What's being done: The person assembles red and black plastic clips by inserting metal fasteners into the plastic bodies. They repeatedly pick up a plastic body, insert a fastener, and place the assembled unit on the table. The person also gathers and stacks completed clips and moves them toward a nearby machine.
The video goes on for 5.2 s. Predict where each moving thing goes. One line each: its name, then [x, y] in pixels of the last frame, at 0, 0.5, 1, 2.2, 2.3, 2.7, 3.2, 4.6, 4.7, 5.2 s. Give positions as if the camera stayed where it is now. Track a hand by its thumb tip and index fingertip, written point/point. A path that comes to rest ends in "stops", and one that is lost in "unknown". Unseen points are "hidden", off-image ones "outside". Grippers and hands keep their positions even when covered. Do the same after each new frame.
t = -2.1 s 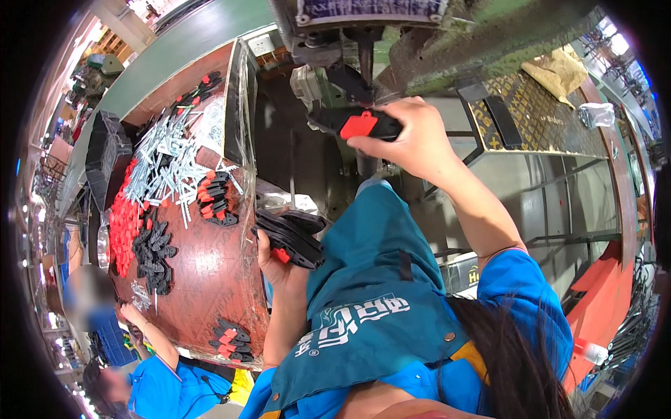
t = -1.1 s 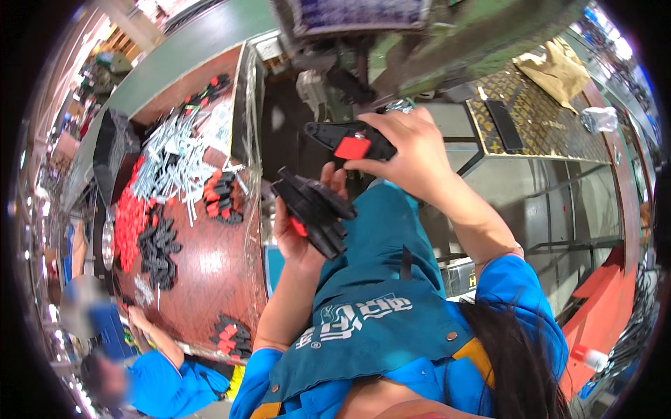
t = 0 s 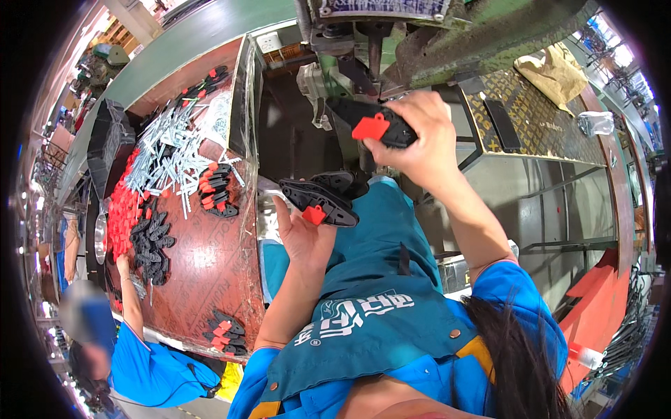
stack of black and red clips: [320, 197] [317, 201] [319, 195] [303, 197] [300, 197] [319, 202] [315, 205] [320, 182] [330, 193] [338, 188]
black clip with red tab: [371, 124] [364, 127] [383, 113] hidden hidden hidden hidden hidden hidden hidden
black clip with red tab: [317, 207] [313, 210] hidden hidden [313, 198] [376, 129] [363, 128] hidden hidden hidden
black clip with red tab: hidden hidden hidden hidden hidden [304, 210] [299, 214] [324, 190] [335, 187] [366, 114]
left hand: [270, 199]/[301, 179] [282, 196]/[299, 181] [281, 184]/[302, 175] [268, 200]/[295, 180] [260, 204]/[286, 181] [273, 203]/[293, 186] [273, 203]/[294, 190] [291, 191]/[320, 170] [292, 187]/[320, 168] [291, 189]/[312, 173]
right hand: [378, 143]/[388, 110] [370, 144]/[376, 113] [385, 123]/[394, 104] [316, 213]/[305, 178] [315, 213]/[310, 174] [377, 144]/[388, 112] [363, 149]/[371, 115] [328, 205]/[332, 167] [338, 203]/[346, 161] [371, 134]/[384, 109]

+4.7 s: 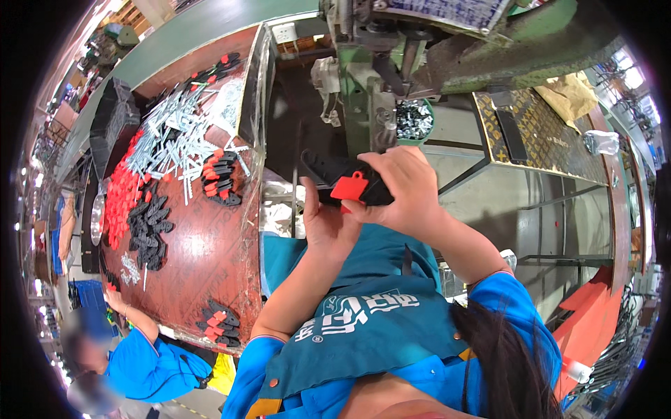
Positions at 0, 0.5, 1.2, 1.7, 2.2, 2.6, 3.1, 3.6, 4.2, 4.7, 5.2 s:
stack of black and red clips: [341, 189] [350, 183] [330, 183] [351, 185] [330, 176] [352, 192] [345, 192] [332, 206] [295, 224] [217, 301] [226, 291]
black clip with red tab: [349, 182] [385, 112] [384, 122] hidden hidden hidden hidden hidden hidden hidden hidden
black clip with red tab: hidden [341, 195] [316, 195] [336, 199] [347, 191] [388, 118] [384, 125] [383, 111] hidden hidden hidden
left hand: [303, 179]/[333, 162] [301, 181]/[324, 167] [281, 180]/[305, 163] [300, 181]/[324, 163] [278, 196]/[331, 169] [308, 183]/[326, 169] [305, 188]/[321, 169] [291, 190]/[315, 168] [268, 208]/[286, 202] [216, 292]/[199, 296] [224, 281]/[203, 286]
right hand: [351, 199]/[363, 157] [388, 133]/[403, 109] [382, 140]/[398, 113] [384, 221]/[379, 150] [354, 205]/[359, 168] [388, 136]/[405, 108] [384, 146]/[399, 112] [384, 141]/[401, 112] [351, 238]/[331, 189] [339, 219]/[324, 193] [346, 221]/[333, 197]

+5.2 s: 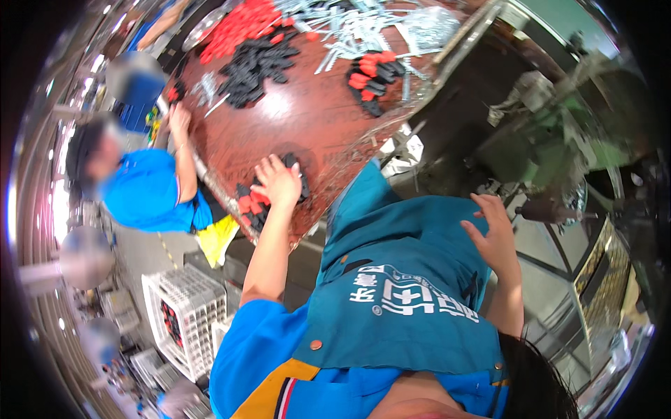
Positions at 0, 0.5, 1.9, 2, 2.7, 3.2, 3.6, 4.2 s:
stack of black and red clips: [371, 85] [371, 85] [371, 86] [370, 85] [368, 73] [366, 81] [370, 115] [440, 188]
left hand: [296, 166]/[270, 156] [350, 101]/[376, 73] [349, 100]/[363, 76] [347, 96]/[367, 68] [349, 96]/[356, 55] [351, 93]/[362, 65] [343, 132]/[362, 96] [423, 160]/[438, 162]
right hand: [464, 225]/[473, 196] [486, 233]/[498, 209] [362, 119]/[383, 110] [362, 120]/[384, 112] [370, 97]/[380, 73] [375, 100]/[383, 71] [382, 138]/[390, 98] [457, 206]/[454, 181]

